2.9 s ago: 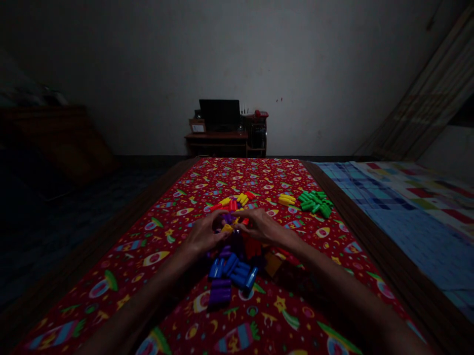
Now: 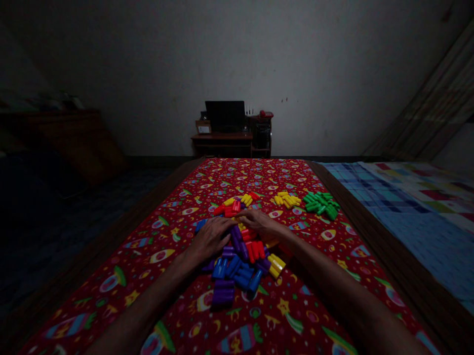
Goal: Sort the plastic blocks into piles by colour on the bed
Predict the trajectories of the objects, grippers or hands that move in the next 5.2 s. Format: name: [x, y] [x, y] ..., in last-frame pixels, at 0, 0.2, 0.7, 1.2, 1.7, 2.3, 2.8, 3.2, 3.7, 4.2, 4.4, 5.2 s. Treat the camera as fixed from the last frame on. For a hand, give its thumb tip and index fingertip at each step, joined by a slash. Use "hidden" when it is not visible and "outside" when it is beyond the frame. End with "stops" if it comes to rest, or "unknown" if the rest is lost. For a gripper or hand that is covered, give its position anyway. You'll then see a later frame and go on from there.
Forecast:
yellow plastic block: [240, 220] [243, 215] [287, 201] [291, 202] hidden hidden hidden hidden hidden hidden hidden hidden
yellow plastic block: hidden hidden [245, 227] [245, 227] [259, 215] [270, 204] hidden hidden hidden hidden hidden hidden
yellow plastic block: [230, 201] [230, 201] [230, 201] [230, 201] [230, 201] [230, 203] [252, 203] [278, 204] [279, 204] hidden hidden hidden
yellow plastic block: [247, 199] [247, 199] [247, 199] [247, 199] [247, 199] [247, 199] [247, 199] [247, 199] [247, 199] [247, 199] [243, 200] [271, 206]
left hand: [229, 234]/[238, 224] [229, 231]/[238, 224] [244, 237]/[249, 225] [237, 219]/[237, 212] [221, 215]/[228, 212] [230, 205]/[232, 202] [248, 200]/[248, 205] [238, 197]/[239, 200] [226, 199]/[230, 199] [238, 215]/[242, 206] [239, 217]/[241, 212] [234, 213]/[233, 215]
right hand: [239, 221]/[233, 222] [250, 213]/[242, 210] [288, 189]/[284, 187] [255, 215]/[249, 217] [264, 217]/[258, 220] [275, 210]/[277, 214] [259, 206]/[257, 202] [277, 205]/[283, 208] [287, 218]/[285, 219] [258, 204]/[250, 197] [248, 205]/[239, 200] [276, 220]/[273, 220]

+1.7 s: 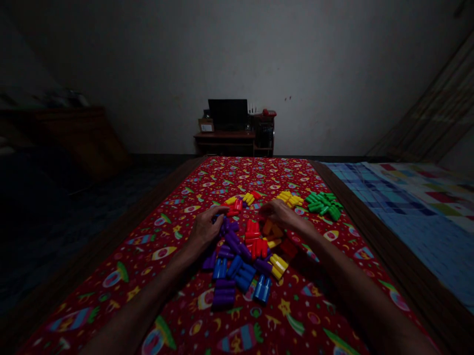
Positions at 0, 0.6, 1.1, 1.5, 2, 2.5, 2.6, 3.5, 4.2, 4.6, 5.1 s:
yellow plastic block: [261, 215] [272, 204] hidden hidden hidden hidden hidden hidden hidden hidden hidden
yellow plastic block: [231, 200] [232, 202] [254, 202] [280, 203] [282, 204] hidden hidden hidden hidden hidden hidden
yellow plastic block: [249, 198] [249, 198] [249, 198] [249, 198] [249, 198] [249, 198] [245, 200] [273, 206] stops
yellow plastic block: hidden [278, 231] [278, 231] [278, 231] [278, 231] [278, 231] [278, 231] [278, 231] [293, 198] hidden hidden
yellow plastic block: [274, 243] [274, 243] [274, 243] [274, 243] [274, 243] [274, 243] [274, 243] [274, 243] [278, 245] [266, 211] [289, 210]
left hand: [223, 214]/[230, 211] [232, 204]/[234, 201] [250, 200]/[250, 204] [240, 196]/[241, 199] [228, 198]/[232, 198] [240, 214]/[244, 205] [241, 216]/[243, 211] [235, 212]/[235, 214] [273, 251]/[272, 249] [265, 214]/[265, 219] [248, 206]/[252, 205]
right hand: [266, 217]/[260, 219] [277, 210]/[279, 214] [261, 206]/[259, 202] [279, 205]/[285, 208] [289, 218]/[287, 219] [260, 204]/[252, 196] [250, 204]/[241, 199] [278, 219]/[275, 220] [292, 199]/[288, 191] [270, 214]/[267, 217] [298, 192]/[295, 188]

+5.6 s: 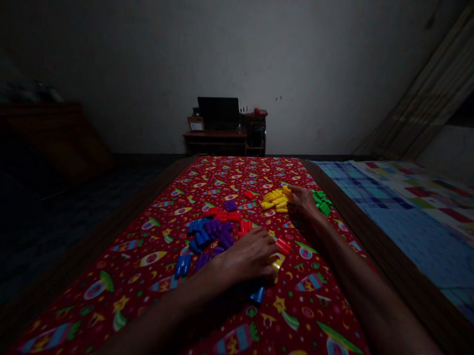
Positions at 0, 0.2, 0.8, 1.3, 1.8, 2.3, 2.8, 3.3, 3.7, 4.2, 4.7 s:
yellow plastic block: [276, 264] [276, 262] [257, 211] [289, 206] [289, 207] [288, 208] [288, 208] hidden hidden hidden hidden
red plastic block: [283, 247] [283, 247] [283, 247] [283, 247] [283, 247] [275, 242] [269, 239] [262, 243] [264, 248] [267, 254] [289, 237]
left hand: [277, 271]/[278, 259] [275, 272]/[274, 262] [257, 217]/[260, 206] [251, 211]/[256, 207] [237, 214]/[241, 211] [224, 209]/[229, 206] [226, 210]/[228, 205] unknown
right hand: [292, 193]/[287, 188] [290, 196]/[284, 189] [261, 214]/[255, 212] [298, 205]/[289, 201] [270, 214]/[266, 215] [250, 242]/[236, 231] [275, 246]/[266, 242] [240, 195]/[239, 193] [228, 220]/[231, 227] [268, 256]/[261, 230] [288, 248]/[283, 241]

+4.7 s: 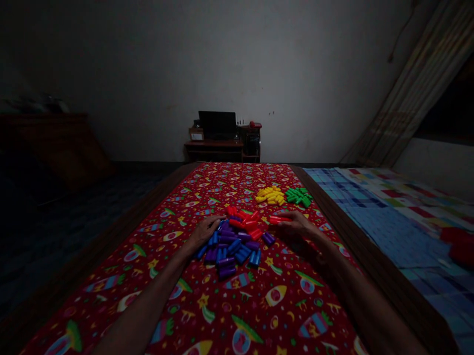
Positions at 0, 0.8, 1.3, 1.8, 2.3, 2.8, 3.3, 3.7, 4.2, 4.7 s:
red plastic block: [277, 220] [309, 217] [309, 218] [309, 218] hidden hidden hidden hidden hidden hidden
red plastic block: hidden [254, 216] [254, 216] [257, 214] [305, 212] [304, 213] hidden hidden hidden hidden
red plastic block: hidden hidden [251, 225] [251, 225] [251, 225] [250, 222] [297, 213] [300, 214] [306, 214] hidden
red plastic block: [256, 234] [256, 234] [256, 234] [256, 234] [256, 234] [256, 234] [256, 234] [256, 234] [257, 230] [295, 207]
right hand: [275, 225]/[272, 223] [314, 209]/[313, 207] [306, 206]/[302, 206] [262, 218]/[257, 221] [309, 206]/[304, 207] [255, 232]/[243, 220] [296, 208]/[293, 210] [293, 204]/[289, 204] [257, 234]/[253, 235] [296, 205]/[291, 201]

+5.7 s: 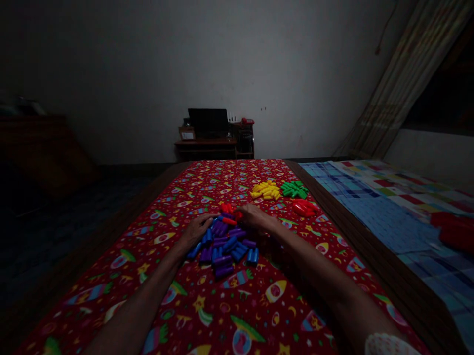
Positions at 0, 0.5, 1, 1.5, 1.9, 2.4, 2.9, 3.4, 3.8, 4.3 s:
red plastic block: [238, 214] [308, 192] [311, 201] [314, 214] [314, 214] hidden hidden hidden hidden hidden
red plastic block: hidden [237, 214] [237, 214] [237, 214] [235, 213] [287, 202] [300, 211] [300, 214] hidden hidden
red plastic block: [230, 221] [230, 221] [230, 221] [230, 221] [230, 221] [230, 221] [230, 221] [229, 218] [297, 197] [303, 207]
left hand: [215, 219]/[220, 219] [215, 219]/[220, 218] [215, 219]/[219, 218] [215, 219]/[219, 218] [213, 219]/[220, 218] [213, 219]/[219, 219] [213, 219]/[219, 218] [213, 219]/[220, 219] [213, 220]/[220, 220] [245, 227]/[249, 220]
right hand: [243, 221]/[233, 216] [308, 189]/[306, 190] [310, 195]/[310, 196] [307, 190]/[306, 195] [243, 212]/[240, 211] [280, 202]/[276, 196] [300, 208]/[294, 209] [231, 220]/[234, 223] [296, 195]/[296, 202] [265, 225]/[263, 229]

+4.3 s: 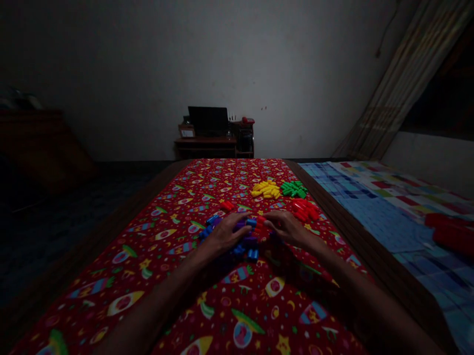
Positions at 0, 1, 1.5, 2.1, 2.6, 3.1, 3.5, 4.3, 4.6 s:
red plastic block: [227, 206] [227, 206] [227, 206] [267, 205] [294, 210] [298, 210] hidden hidden hidden
purple plastic block: [276, 236] [276, 236] [276, 236] [276, 236] [276, 236] [276, 236] [275, 235] [273, 234] [266, 209]
left hand: [246, 224]/[249, 218] [207, 210]/[211, 211] [201, 213]/[208, 212] stops
right hand: [265, 222]/[263, 226] [314, 201]/[311, 206] [254, 197]/[256, 204] [263, 201]/[268, 207] [297, 205]/[302, 203] [310, 203]/[306, 208] [267, 220]/[259, 214] [277, 237]/[271, 230] [267, 209]/[260, 205]

